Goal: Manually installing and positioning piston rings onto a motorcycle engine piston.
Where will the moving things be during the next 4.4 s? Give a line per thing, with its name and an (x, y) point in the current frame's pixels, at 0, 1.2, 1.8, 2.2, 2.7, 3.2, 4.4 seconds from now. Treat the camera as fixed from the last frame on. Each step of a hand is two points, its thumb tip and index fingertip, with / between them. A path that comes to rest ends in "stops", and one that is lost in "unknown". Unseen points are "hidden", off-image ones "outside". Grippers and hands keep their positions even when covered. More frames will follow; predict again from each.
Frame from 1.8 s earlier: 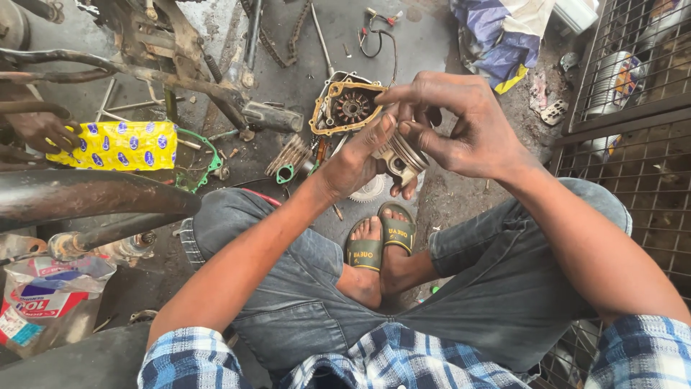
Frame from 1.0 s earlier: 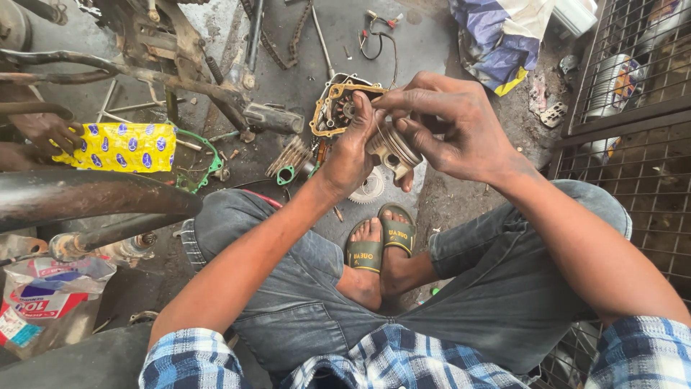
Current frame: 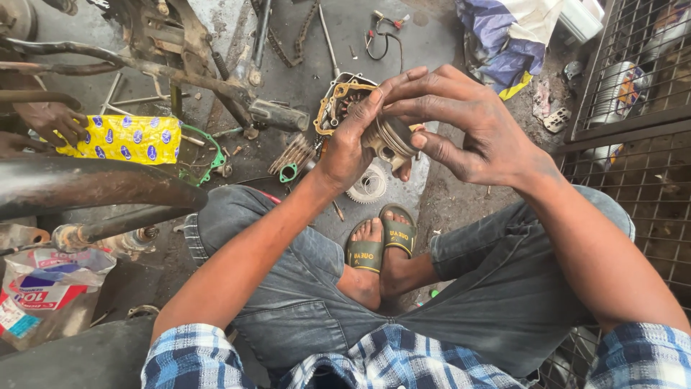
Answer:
metal engine piston with rings: (391, 138) (400, 120) (404, 115) (407, 116) (409, 93) (404, 103) (413, 115)
left hand: (371, 89)/(422, 69) (382, 110)/(394, 54) (411, 148)/(384, 42) (415, 155)/(391, 44) (406, 127)/(401, 61) (404, 123)/(417, 65) (410, 147)/(417, 84)
right hand: (411, 147)/(391, 111) (414, 130)/(408, 105) (434, 124)/(426, 90) (439, 119)/(430, 96) (434, 115)/(437, 97) (433, 119)/(434, 104) (440, 93)/(456, 80)

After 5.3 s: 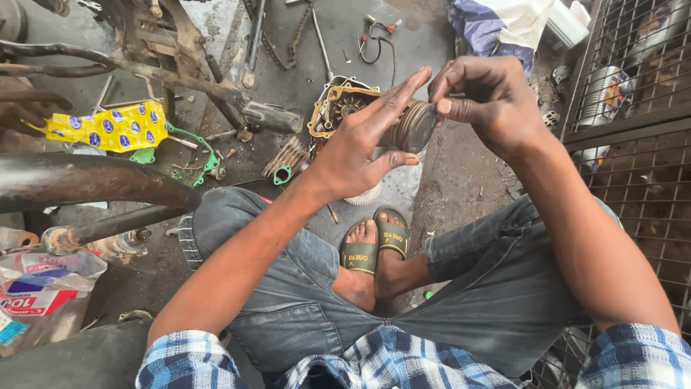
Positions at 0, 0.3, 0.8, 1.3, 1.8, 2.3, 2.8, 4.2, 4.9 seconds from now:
metal engine piston with rings: (410, 126) (410, 139) (415, 148) (407, 145) (410, 156) (402, 140) (408, 137) (398, 108) (403, 122)
left hand: (419, 168)/(419, 73) (405, 172)/(420, 72) (401, 178)/(422, 79) (400, 173)/(415, 68) (395, 184)/(420, 73) (400, 166)/(404, 59) (410, 166)/(412, 72) (385, 133)/(401, 59) (419, 151)/(410, 96)
right hand: (435, 112)/(439, 100) (452, 125)/(450, 118) (452, 115)/(457, 114) (434, 134)/(441, 122) (427, 133)/(433, 122) (421, 138)/(416, 124) (429, 127)/(430, 113) (417, 124)/(415, 87) (435, 108)/(438, 101)

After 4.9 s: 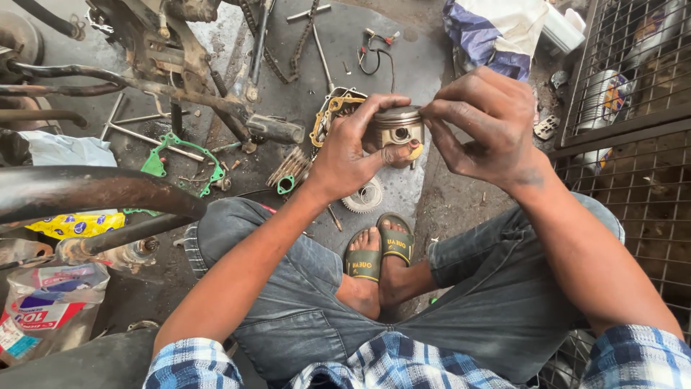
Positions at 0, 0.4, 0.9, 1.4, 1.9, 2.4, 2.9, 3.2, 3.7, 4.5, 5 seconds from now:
metal engine piston with rings: (398, 129) (403, 132) (402, 138) (396, 130) (397, 135) (400, 141) (401, 140) (399, 139) (394, 134) (384, 123) (395, 125)
left hand: (415, 156)/(405, 103) (412, 155)/(407, 105) (404, 151)/(410, 104) (392, 142)/(404, 97) (409, 155)/(412, 106) (404, 155)/(416, 115) (407, 155)/(415, 113) (408, 155)/(410, 110) (406, 157)/(412, 107) (406, 137)/(395, 96) (389, 138)/(388, 94)
right hand: (429, 115)/(431, 108) (435, 118)/(441, 110) (437, 131)/(440, 120) (437, 124)/(443, 117) (433, 128)/(441, 118) (435, 135)/(441, 123) (435, 135)/(443, 124) (434, 131)/(442, 121) (430, 132)/(438, 123) (422, 131)/(430, 116) (406, 141)/(417, 99)

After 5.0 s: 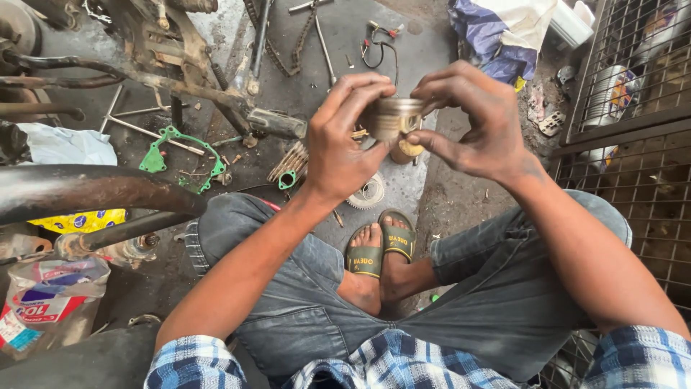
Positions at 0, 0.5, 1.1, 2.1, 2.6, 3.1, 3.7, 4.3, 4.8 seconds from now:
metal engine piston with rings: (396, 119) (406, 135) (412, 137) (400, 132) (394, 136) (390, 133) (387, 127) (389, 128) (401, 137)
left hand: (390, 133)/(390, 88) (395, 139)/(404, 108) (402, 147)/(410, 114) (399, 142)/(399, 115) (406, 148)/(405, 116) (402, 147)/(400, 120) (397, 133)/(391, 99) (397, 134)/(394, 99) (392, 151)/(406, 109)
right hand: (407, 135)/(420, 92) (435, 117)/(440, 106) (441, 116)/(448, 112) (418, 137)/(423, 126) (422, 133)/(426, 121) (402, 139)/(411, 126) (393, 150)/(408, 107) (420, 128)/(423, 112) (428, 134)/(431, 125)

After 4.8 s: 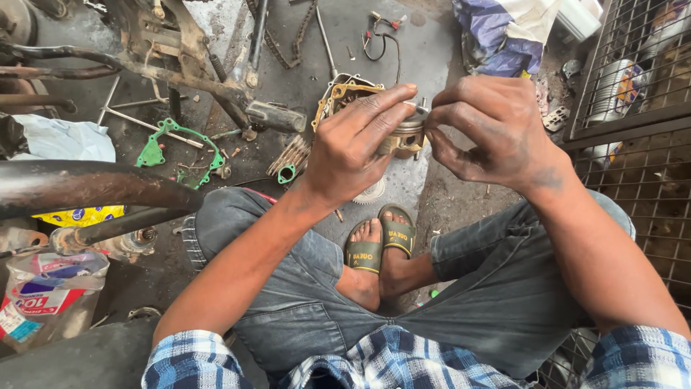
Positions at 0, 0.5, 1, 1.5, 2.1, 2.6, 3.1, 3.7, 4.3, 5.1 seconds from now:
metal engine piston with rings: (404, 131) (405, 133) (398, 128) (401, 126) (401, 127) (403, 129) (402, 129) (397, 117) (401, 128) (396, 113)
left hand: (394, 146)/(410, 103) (398, 153)/(413, 109) (392, 132)/(406, 95) (398, 145)/(402, 100) (403, 148)/(403, 102) (404, 144)/(405, 100) (414, 144)/(409, 97) (401, 121)/(390, 86) (409, 131)/(398, 100) (404, 126)/(403, 79)
right hand: (431, 128)/(436, 120) (436, 140)/(436, 121) (436, 146)/(442, 132) (427, 126)/(426, 117) (427, 132)/(425, 118) (426, 122)/(436, 113) (428, 119)/(437, 100) (427, 121)/(417, 93) (428, 134)/(426, 112) (433, 115)/(429, 98)

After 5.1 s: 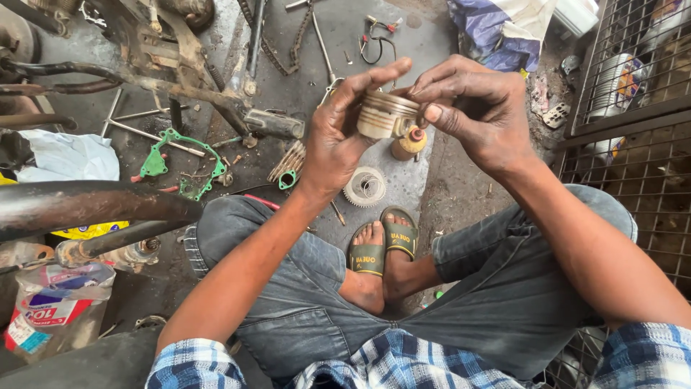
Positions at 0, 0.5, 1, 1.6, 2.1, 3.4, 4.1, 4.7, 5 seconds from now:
metal engine piston with rings: (387, 116) (384, 126) stops
left hand: (396, 128)/(391, 82) (392, 135)/(398, 99) (393, 134)/(394, 110) (397, 137)/(399, 105) (398, 139)/(400, 109) (379, 137)/(386, 111) (390, 142)/(387, 118) (393, 137)/(389, 105) (390, 137)/(393, 106)
right hand: (424, 116)/(419, 100) (414, 125)/(414, 107) (415, 129)/(414, 110) (427, 125)/(427, 115) (423, 130)/(426, 122) (419, 127)/(429, 119) (413, 131)/(429, 126) (421, 121)/(422, 115) (421, 126)/(426, 118)

